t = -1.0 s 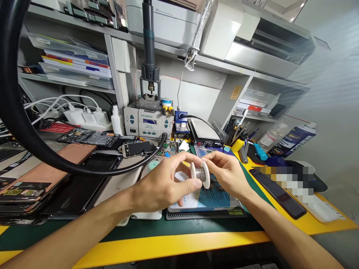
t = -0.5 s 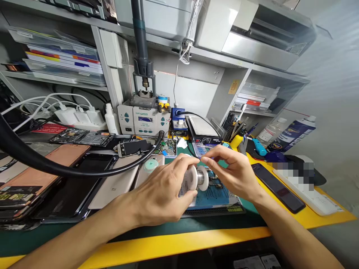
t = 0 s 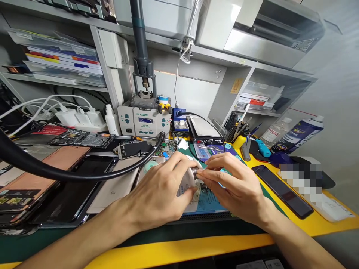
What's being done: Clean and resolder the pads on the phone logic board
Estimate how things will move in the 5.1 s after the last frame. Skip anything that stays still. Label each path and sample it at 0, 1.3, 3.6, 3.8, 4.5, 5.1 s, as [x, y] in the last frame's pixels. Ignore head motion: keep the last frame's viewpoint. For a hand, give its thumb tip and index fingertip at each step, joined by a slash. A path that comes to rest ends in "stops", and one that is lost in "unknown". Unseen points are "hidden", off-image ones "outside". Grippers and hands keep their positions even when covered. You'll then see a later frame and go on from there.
white solder wire spool: [192, 175] [194, 169] hidden [182, 148] stops
left hand: [191, 185]/[199, 167] [200, 163]/[193, 168] unknown
right hand: [204, 175]/[199, 174] [205, 173]/[197, 173] [210, 143]/[210, 140] [210, 143]/[210, 140] [219, 136]/[222, 148] [216, 139]/[226, 155]

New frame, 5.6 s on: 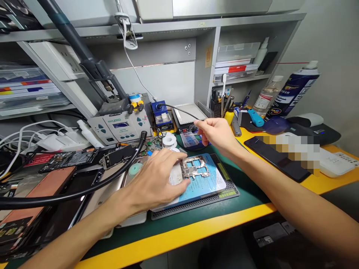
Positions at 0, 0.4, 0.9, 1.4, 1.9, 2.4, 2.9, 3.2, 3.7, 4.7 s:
phone logic board: [195, 167] [174, 157] [172, 161] [171, 171] [169, 146] [167, 157] [165, 157] [165, 159] [162, 164] [163, 163]
left hand: [184, 177]/[186, 158] [162, 170]/[160, 146] [157, 177]/[153, 152] [156, 183]/[152, 152] [151, 164]/[146, 144] [149, 162]/[152, 173] [159, 177]/[142, 142] [156, 177]/[144, 147] [151, 182]/[140, 149] [152, 181]/[141, 148]
right hand: [194, 121]/[201, 135] [182, 135]/[182, 143] [176, 147]/[182, 155] [175, 151]/[177, 161] [173, 148]/[180, 151] [165, 164]/[168, 169] [164, 161]/[169, 174] [163, 164]/[168, 178] [168, 159]/[174, 158] [170, 161]/[177, 161]

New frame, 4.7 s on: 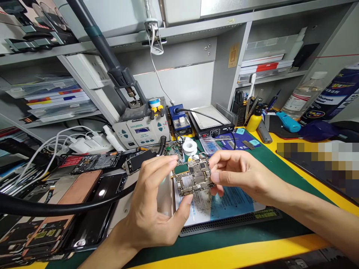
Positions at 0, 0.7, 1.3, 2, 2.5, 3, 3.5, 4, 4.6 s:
phone logic board: [194, 176] [193, 176] [195, 184] [212, 182] [212, 182] [212, 182] [211, 181] [212, 184] [214, 186]
left hand: [182, 194]/[176, 162] [184, 194]/[177, 163] [195, 199]/[189, 170] [197, 197]/[195, 168] [200, 199]/[201, 172] [203, 199]/[200, 170] [205, 198]/[197, 163] [206, 200]/[199, 169] [211, 205]/[198, 173]
right hand: [208, 178]/[212, 176] [206, 178]/[211, 176] [199, 199]/[195, 188] [231, 184]/[208, 196] [210, 151]/[208, 180] [211, 152]/[213, 179] [210, 151]/[214, 177] [209, 152]/[219, 179] [207, 158]/[207, 177]

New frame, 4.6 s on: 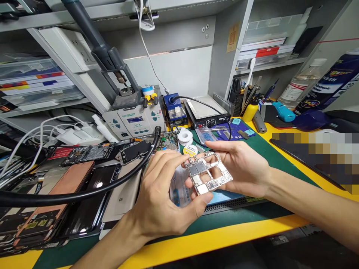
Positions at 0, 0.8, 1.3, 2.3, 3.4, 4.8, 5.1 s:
phone logic board: [208, 173] [207, 174] [190, 162] [147, 148] [197, 184] [196, 181] [194, 181]
gold-handled scraper knife: hidden hidden hidden hidden [211, 133] [221, 190] [216, 187]
left hand: [204, 191]/[192, 160] [205, 192]/[192, 163] [185, 176]/[176, 153] [150, 144]/[146, 133] [198, 197]/[189, 174] [190, 191]/[187, 170] [186, 191]/[186, 169]
right hand: [202, 146]/[201, 163] [201, 148]/[201, 165] [234, 109]/[235, 130] [173, 160]/[173, 156] [201, 140]/[211, 144] [213, 183]/[206, 185] [212, 183]/[204, 186]

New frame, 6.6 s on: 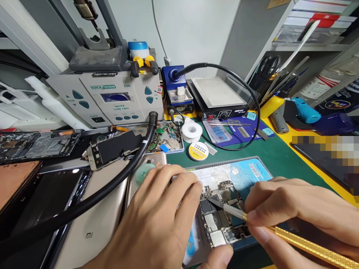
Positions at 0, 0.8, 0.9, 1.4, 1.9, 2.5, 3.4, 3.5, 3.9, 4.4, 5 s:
gold-handled scraper knife: [279, 233] [272, 229] [272, 229] [271, 214] [271, 193] [262, 181] [275, 167] [274, 169] [268, 168] [282, 177] [279, 174]
left hand: [215, 229]/[207, 189] [214, 232]/[206, 193] [214, 232]/[205, 192] [207, 227]/[205, 193] [205, 230]/[205, 199] [211, 235]/[204, 195] [209, 235]/[203, 197] [210, 239]/[204, 195] [200, 229]/[202, 197] [196, 231]/[202, 195] [210, 240]/[200, 210]
right hand: [253, 214]/[265, 239] [248, 217]/[251, 233] [247, 219]/[250, 233] [237, 213]/[250, 226] [235, 206]/[243, 208] [233, 196]/[231, 193] [243, 166]/[246, 173] [242, 165]/[244, 174] [243, 173]/[247, 181] [251, 179]/[259, 189] [249, 174]/[258, 184]

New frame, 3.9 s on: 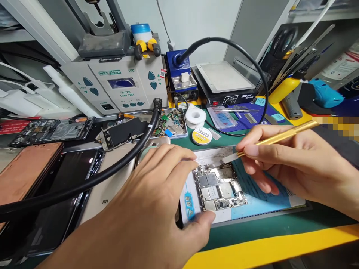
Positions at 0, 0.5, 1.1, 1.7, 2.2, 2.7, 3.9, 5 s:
phone logic board: [219, 188] [220, 187] [225, 188] [223, 162] [225, 164] [226, 185] [221, 191] [221, 192]
gold-handled scraper knife: [269, 142] [282, 148] [279, 146] [275, 134] [275, 137] [280, 137] [274, 195] [279, 201]
left hand: [200, 200]/[202, 174] [196, 202]/[202, 170] [208, 207]/[199, 183] [200, 164]/[193, 192] [201, 162]/[188, 190] [208, 197]/[201, 177] [198, 207]/[200, 182] [197, 204]/[200, 184]
right hand: [243, 148]/[246, 156] [250, 153]/[258, 162] [249, 149]/[257, 158] [253, 140]/[265, 144] [256, 138]/[267, 144] [256, 142]/[264, 144] [249, 194]/[245, 200] [262, 201]/[251, 203]

